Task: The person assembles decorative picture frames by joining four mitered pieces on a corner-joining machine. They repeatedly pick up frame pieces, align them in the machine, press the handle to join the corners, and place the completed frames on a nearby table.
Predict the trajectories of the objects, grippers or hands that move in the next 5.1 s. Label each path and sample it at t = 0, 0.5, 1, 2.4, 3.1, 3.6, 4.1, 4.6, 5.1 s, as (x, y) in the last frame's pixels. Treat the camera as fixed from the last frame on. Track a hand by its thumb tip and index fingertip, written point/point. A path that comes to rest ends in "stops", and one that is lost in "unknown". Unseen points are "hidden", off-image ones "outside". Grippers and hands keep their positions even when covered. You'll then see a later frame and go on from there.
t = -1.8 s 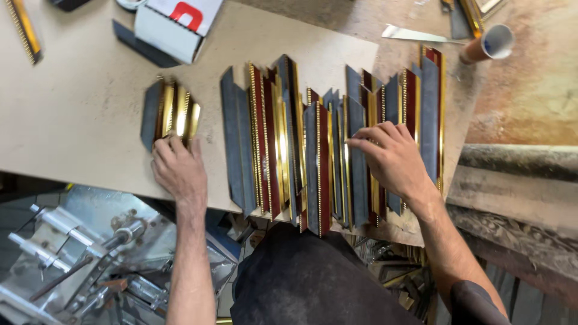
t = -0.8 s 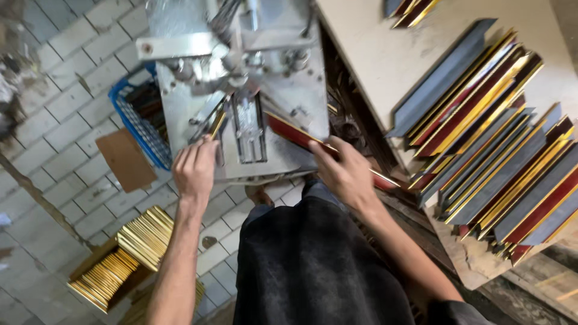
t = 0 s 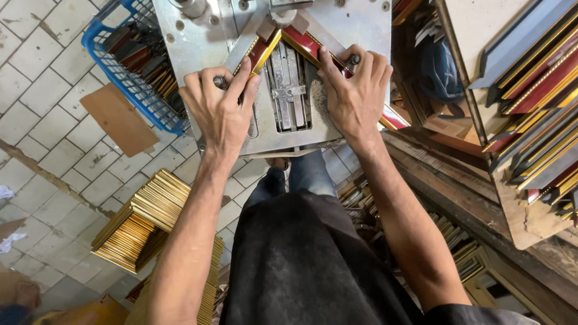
long red and gold frame piece: (341, 70) (344, 77) (332, 75) outside outside outside outside outside outside
short red and gold frame piece: hidden hidden hidden (306, 81) (256, 48) (257, 46) (256, 45) (260, 190) (309, 172)
long red and gold frame piece: hidden hidden hidden (456, 113) (337, 71) (338, 71) (338, 71) (325, 161) (359, 147)
left hand: (258, 81)/(249, 63) (259, 81)/(247, 66) (250, 91)/(241, 82) (285, 94)/(279, 80) (256, 79)/(243, 58) (257, 78)/(244, 61) (249, 68)/(239, 59) (301, 145)/(306, 133) (353, 133)/(351, 124)
right hand: (322, 72)/(325, 49) (320, 70)/(328, 62) (350, 109)/(361, 77) (461, 128)/(459, 112) (321, 69)/(323, 47) (319, 69)/(323, 48) (318, 69)/(327, 42) (363, 161)/(382, 136) outside

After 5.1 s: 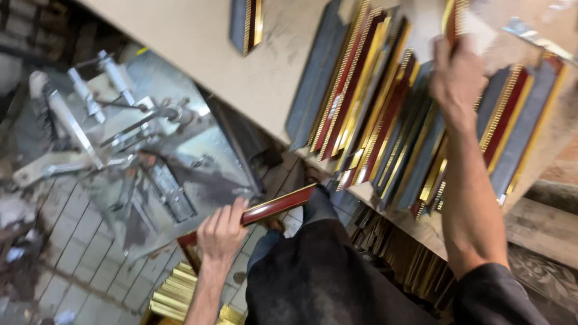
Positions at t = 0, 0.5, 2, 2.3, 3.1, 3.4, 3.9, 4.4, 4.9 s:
short red and gold frame piece: hidden (354, 48) (196, 155) (190, 151) (186, 148) (179, 165) (114, 309) (144, 266) (141, 268)
long red and gold frame piece: (454, 23) (321, 131) (209, 221) (205, 217) (204, 208) (185, 229) (135, 247) (152, 199) (153, 201)
short red and gold frame piece: (190, 255) (174, 276) (142, 275) (144, 269) (156, 258) (117, 272) (186, 192) (185, 150) (188, 154)
long red and gold frame piece: (253, 214) (253, 232) (154, 201) (151, 198) (148, 196) (129, 205) (182, 257) (201, 216) (201, 220)
left hand: (243, 205)/(239, 199) (230, 220)/(217, 204) (170, 190)/(157, 182) (168, 183)/(154, 179) (176, 266)/(178, 258) (144, 292)/(152, 285) (156, 181)/(160, 183) (168, 193)/(154, 186) (168, 185)/(154, 179)
right hand: (439, 47)/(453, 45) (270, 171)/(272, 164) (202, 167)/(208, 156) (195, 161)/(210, 156) (201, 170)/(202, 141) (195, 168)/(202, 139) (192, 194)/(188, 153) (197, 166)/(204, 157) (193, 165)/(203, 155)

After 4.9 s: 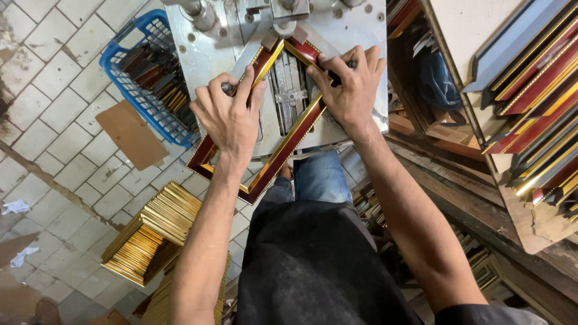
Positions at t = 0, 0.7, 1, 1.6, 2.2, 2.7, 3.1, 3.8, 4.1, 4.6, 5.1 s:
short red and gold frame piece: (210, 173) (206, 176) (209, 171) (249, 161) hidden hidden hidden hidden hidden hidden hidden
long red and gold frame piece: (239, 99) (239, 104) (236, 94) (317, 114) hidden hidden hidden hidden hidden hidden hidden
short red and gold frame piece: (307, 54) (307, 59) (308, 53) (418, 120) hidden hidden hidden hidden hidden hidden hidden
long red and gold frame piece: (291, 140) (290, 144) (291, 134) (320, 173) hidden hidden hidden hidden hidden hidden hidden
left hand: (264, 86)/(249, 72) (262, 90)/(250, 77) (260, 85)/(238, 60) (263, 137)/(235, 110) (295, 77)/(282, 61) (292, 102)/(283, 90) (347, 88)/(336, 85) outside outside outside outside
right hand: (307, 71)/(324, 63) (303, 71)/(328, 70) (304, 63)/(329, 46) (357, 164)/(351, 155) unknown

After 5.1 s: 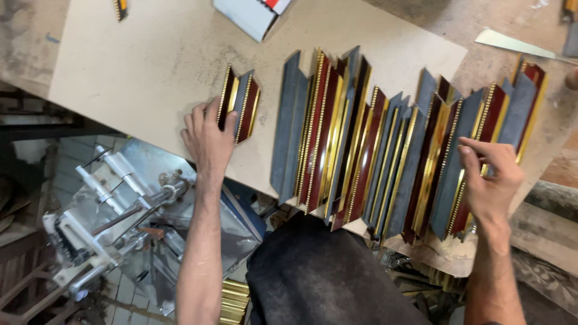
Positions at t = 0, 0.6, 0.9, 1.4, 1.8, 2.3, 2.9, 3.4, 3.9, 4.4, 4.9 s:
short red and gold frame piece: (228, 97) (202, 148) (200, 216) (162, 256) (160, 236) (163, 237) (169, 230) (179, 237) (213, 155) (257, 51) (257, 51)
long red and gold frame piece: hidden (351, 162) (350, 161) (254, 237) (226, 214) (223, 212) (224, 213) (224, 216) (354, 74) (369, 69) (369, 69)
short red and gold frame piece: (249, 110) (249, 110) (249, 110) (249, 110) (249, 110) (249, 110) (249, 110) (249, 110) (249, 110) (243, 111) (222, 280)
left hand: (233, 117)/(217, 102) (209, 155)/(198, 146) (217, 214)/(198, 208) (180, 257)/(170, 255) (181, 235)/(166, 232) (185, 237)/(171, 233) (187, 231)/(174, 229) (193, 243)/(184, 242) (255, 179)/(245, 165) (243, 129)/(235, 123) (229, 281)/(231, 276)
right hand: (464, 148)/(464, 142) (378, 160)/(347, 150) (355, 158)/(347, 159) (240, 242)/(221, 233) (225, 220)/(210, 214) (218, 212)/(205, 204) (207, 211)/(210, 206) (248, 224)/(238, 204) (383, 107)/(356, 73) (352, 111)/(333, 109) (390, 150)/(363, 137)

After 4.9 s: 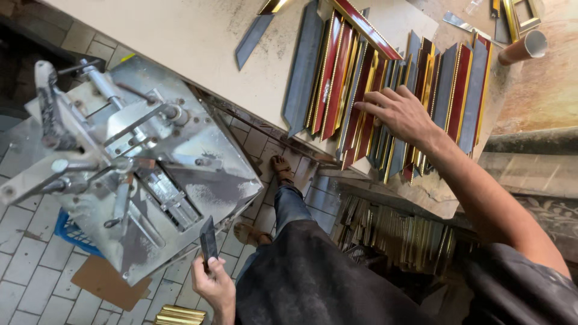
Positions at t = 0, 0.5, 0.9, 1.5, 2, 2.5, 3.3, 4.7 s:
long red and gold frame piece: (366, 29) (366, 29) (366, 29) (366, 29) (366, 29) hidden hidden (354, 13)
short red and gold frame piece: (209, 244) (187, 281) (203, 267) (193, 226) (140, 187) (140, 186) (141, 185) (191, 273)
long red and gold frame piece: hidden hidden (413, 119) (415, 68) (254, 183) (226, 172) (213, 166) (241, 219)
left hand: (212, 254)/(211, 252) (189, 290)/(190, 286) (203, 278)/(203, 273) (197, 237)/(189, 229) (159, 206)/(144, 201) (161, 199)/(146, 193) (161, 198)/(145, 191) (230, 219)/(225, 219)
right hand: (377, 112)/(355, 100) (377, 163)/(389, 113) (396, 143)/(428, 103) (426, 94)/(413, 82) (267, 183)/(240, 177) (223, 184)/(213, 171) (199, 171)/(192, 160) (364, 34)/(373, 35)

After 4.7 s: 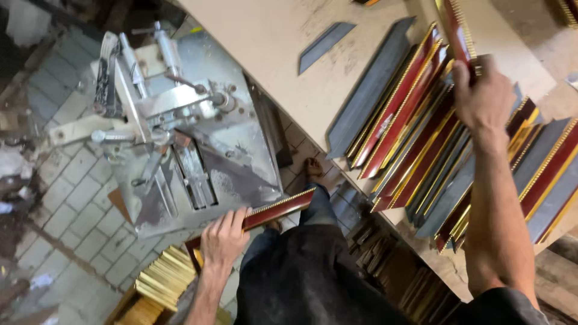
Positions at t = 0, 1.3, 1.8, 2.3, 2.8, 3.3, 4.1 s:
short red and gold frame piece: hidden (229, 144) (223, 141) (226, 142) (222, 145) (156, 248) (161, 260)
long red and gold frame piece: (459, 36) (231, 228) (214, 217) (213, 217) (205, 224) (53, 307) (172, 193)
short red and gold frame piece: (194, 256) (163, 249) (157, 253) (156, 252) (157, 248) outside (224, 146)
long red and gold frame piece: (257, 217) (174, 177) (177, 183) (175, 182) (174, 177) (69, 231) (228, 218)
left hand: (247, 213)/(243, 211) (191, 183)/(180, 167) (196, 173)/(184, 162) (196, 170)/(185, 161) (175, 251)/(148, 256) outside/(10, 305) (194, 185)/(182, 177)
right hand: (461, 66)/(472, 68) (242, 158)/(246, 151) (229, 156)/(238, 146) (225, 151)/(242, 148) (245, 157)/(243, 134) (227, 166)/(242, 135) (233, 162)/(235, 147)

